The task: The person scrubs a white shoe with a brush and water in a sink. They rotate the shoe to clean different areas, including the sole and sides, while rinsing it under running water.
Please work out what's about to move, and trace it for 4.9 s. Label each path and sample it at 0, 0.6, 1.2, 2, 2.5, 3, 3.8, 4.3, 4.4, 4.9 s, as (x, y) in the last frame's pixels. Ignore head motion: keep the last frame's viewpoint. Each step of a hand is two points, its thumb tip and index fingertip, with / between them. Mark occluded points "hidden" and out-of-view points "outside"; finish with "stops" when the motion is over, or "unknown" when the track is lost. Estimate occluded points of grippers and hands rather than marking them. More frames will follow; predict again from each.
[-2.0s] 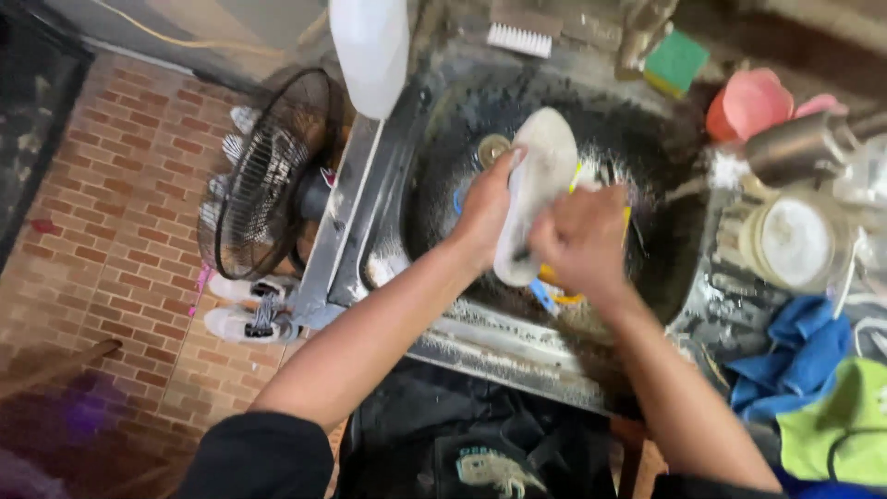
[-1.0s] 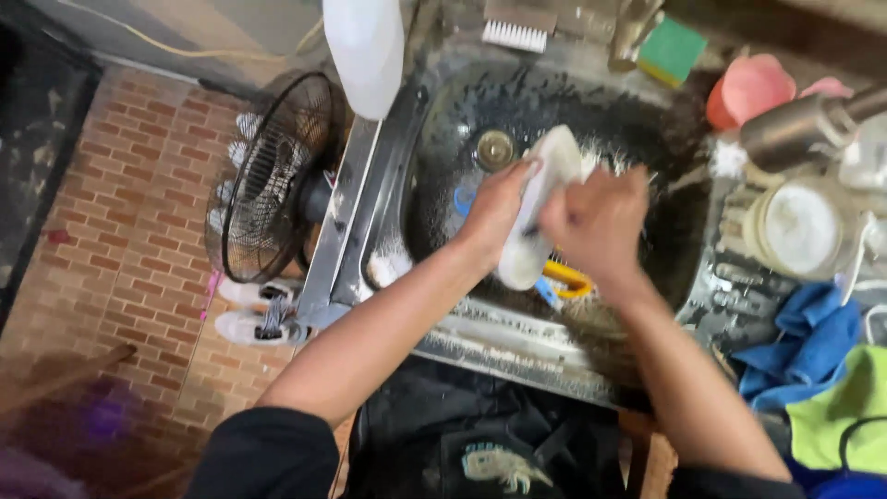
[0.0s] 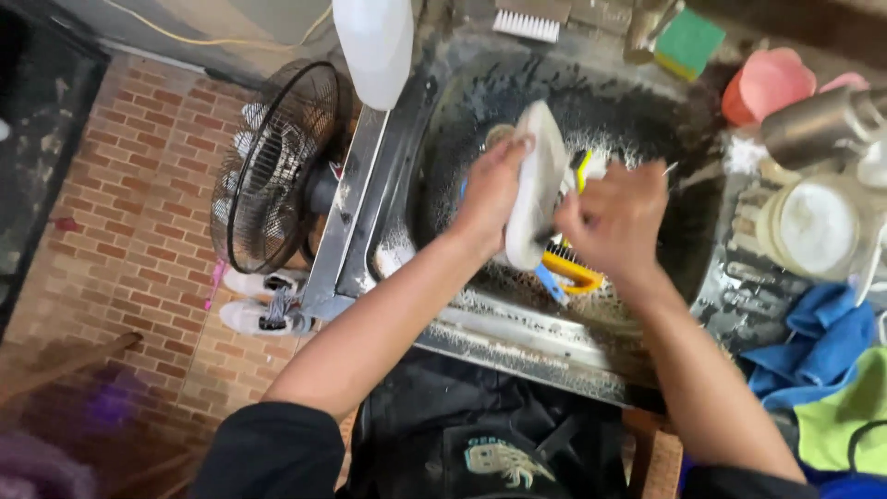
white canvas shoe: (535, 184) (529, 189) (524, 188) (521, 176) (519, 177) (500, 158) stops
slim black brush: (560, 230) (515, 278) (515, 277) (573, 220) (608, 186) (537, 204) stops
left hand: (534, 138)/(541, 134) (535, 151)/(521, 139) (534, 147)/(516, 130) (528, 139)/(522, 125) (519, 137)/(518, 126) (498, 122)/(490, 104) stops
right hand: (563, 198)/(586, 235) (512, 243)/(537, 275) (523, 230)/(553, 268) (622, 202)/(620, 229) (608, 162)/(625, 214) (511, 239)/(530, 230) stops

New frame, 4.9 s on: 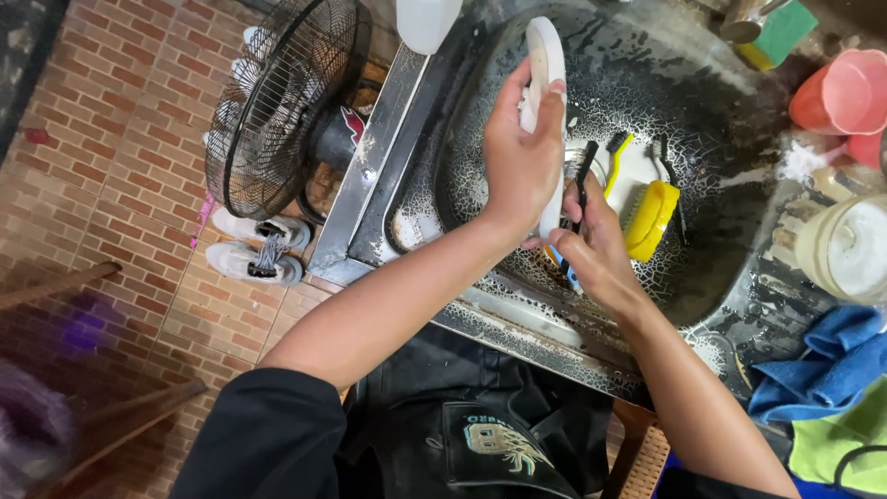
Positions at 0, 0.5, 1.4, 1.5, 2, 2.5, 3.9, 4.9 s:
white canvas shoe: (549, 128) (549, 129) (599, 135) (635, 141) (634, 182) (625, 164) (628, 180) (628, 193)
slim black brush: (581, 189) (579, 190) (616, 210) (652, 218) hidden hidden (655, 234) (644, 248)
left hand: (557, 91)/(545, 65) (556, 90)/(545, 64) (624, 126)/(595, 73) (664, 169)/(626, 79) (643, 190)/(670, 152) (632, 173)/(656, 150) (647, 198)/(655, 178) (643, 195)/(653, 175)
right hand: (552, 229)/(570, 218) (550, 231)/(570, 219) (591, 204)/(591, 197) (642, 200)/(629, 191) outside outside (676, 187)/(690, 242) (652, 202)/(663, 249)

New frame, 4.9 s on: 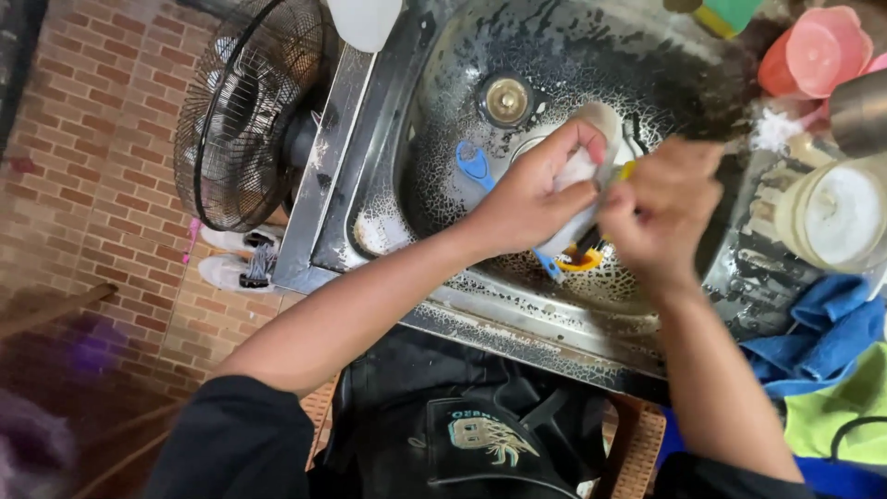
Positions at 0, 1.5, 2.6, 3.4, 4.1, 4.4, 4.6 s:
white canvas shoe: (579, 173) (569, 168) (564, 164) (569, 169) (577, 151) (562, 163) (563, 169)
slim black brush: (604, 229) (589, 234) (606, 208) (605, 207) (671, 146) (672, 157) (634, 204)
left hand: (596, 174)/(602, 152) (589, 173)/(593, 153) (583, 171)/(586, 152) (577, 172)/(587, 150) (579, 134)/(601, 75) (600, 155)/(617, 130) (609, 168)/(631, 145)
right hand: (606, 180)/(626, 228) (617, 167)/(631, 219) (618, 165)/(642, 212) (616, 172)/(641, 213) (569, 196)/(634, 173) (673, 181)/(663, 147) (669, 145)/(675, 203)

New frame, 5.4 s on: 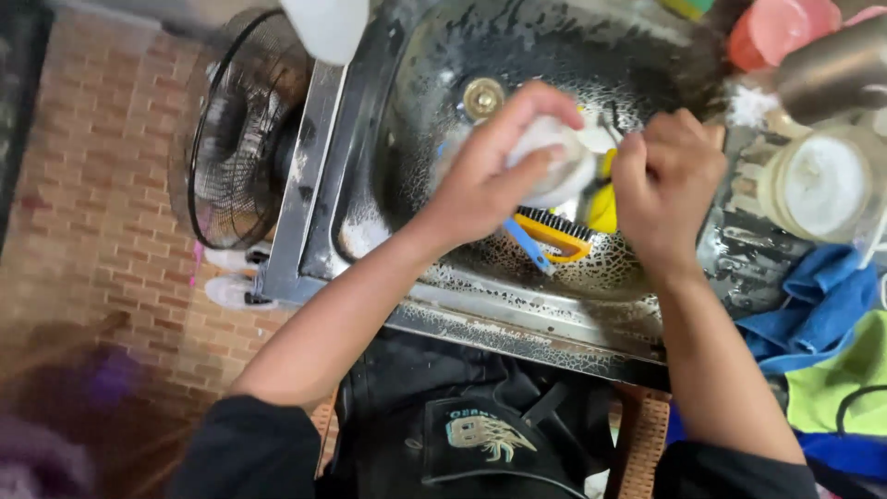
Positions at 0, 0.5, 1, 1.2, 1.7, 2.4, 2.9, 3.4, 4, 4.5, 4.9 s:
white canvas shoe: (534, 161) (548, 166) (561, 125) (553, 129) (520, 151) (531, 178) (519, 189) (515, 186) (516, 176) (519, 189) (519, 187)
slim black brush: (607, 186) (608, 138) (623, 146) (601, 158) (613, 133) (556, 236) (530, 268) (529, 253) (526, 265) (532, 263) (528, 272)
left hand: (560, 157)/(585, 127) (549, 193)/(577, 129) (536, 135)/(535, 76) (548, 134)/(529, 78) (540, 146)/(529, 90) (551, 183)/(537, 123) (543, 183)/(525, 120) (539, 178)/(519, 120) (536, 168)/(518, 117) (541, 179)/(522, 123) (540, 176)/(520, 121)
right hand: (628, 138)/(644, 193) (592, 179)/(553, 162) (516, 237)/(597, 117) (502, 237)/(578, 129) (624, 154)/(609, 162) (556, 192)/(578, 226) (552, 197)/(579, 225) (530, 197)/(564, 237) (540, 194)/(571, 226) (535, 203)/(571, 237) (548, 195)/(581, 228)

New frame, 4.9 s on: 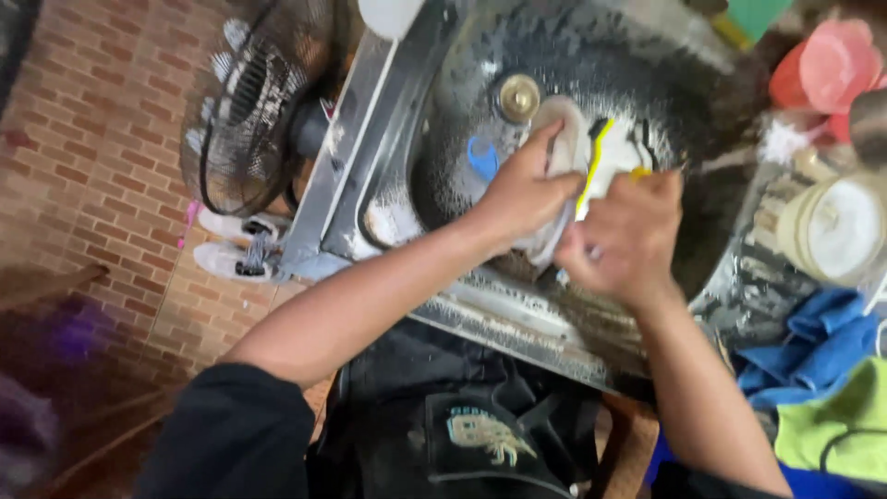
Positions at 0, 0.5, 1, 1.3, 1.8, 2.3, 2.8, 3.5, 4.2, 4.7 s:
white canvas shoe: (556, 180) (556, 180) (586, 183) (603, 193) (592, 159) (565, 105) (574, 127) (589, 151) (601, 199) (585, 206)
slim black brush: (560, 268) (553, 261) hidden hidden hidden (608, 173) (586, 193) (622, 157) (650, 141) (645, 153)
left hand: (582, 171)/(565, 113) (582, 163)/(574, 108) (600, 180)/(602, 128) (606, 184)/(611, 147) (605, 153)/(610, 139) (585, 120)/(557, 71) (597, 108)/(576, 81) (588, 98)/(593, 101) (633, 150)/(615, 135) (604, 161)/(611, 153)
right hand: (592, 192)/(620, 229) (588, 202)/(602, 228) (856, 138)/outside outside (803, 122)/(789, 143) (624, 153)/(633, 200) (614, 156)/(619, 209) (640, 132)/(645, 182) (667, 131)/(671, 170) (657, 135)/(669, 178)

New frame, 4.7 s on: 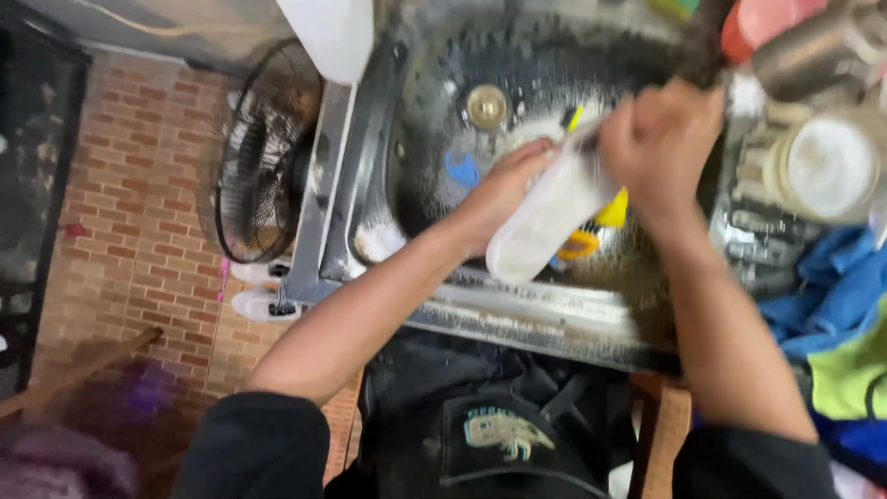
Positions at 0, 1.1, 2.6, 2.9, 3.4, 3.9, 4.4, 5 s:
white canvas shoe: (554, 201) (508, 123) (493, 118) (521, 151) (527, 154) (510, 138) (510, 134) (548, 171)
slim black brush: (599, 141) (554, 171) (553, 175) (526, 230) (518, 236) (525, 222) (522, 212) (582, 159)
left hand: (561, 156)/(569, 147) (492, 103)/(491, 98) (464, 99)/(459, 90) (509, 111)/(509, 111) (527, 122)/(525, 119) (494, 104)/(495, 100) (496, 105)/(496, 105) (530, 121)/(561, 126)
right hand: (606, 122)/(626, 159) (561, 148)/(584, 193) (569, 150)/(584, 194) (526, 181)/(562, 219) (522, 182)/(558, 213) (533, 172)/(567, 215) (551, 157)/(561, 200) (603, 125)/(617, 166)

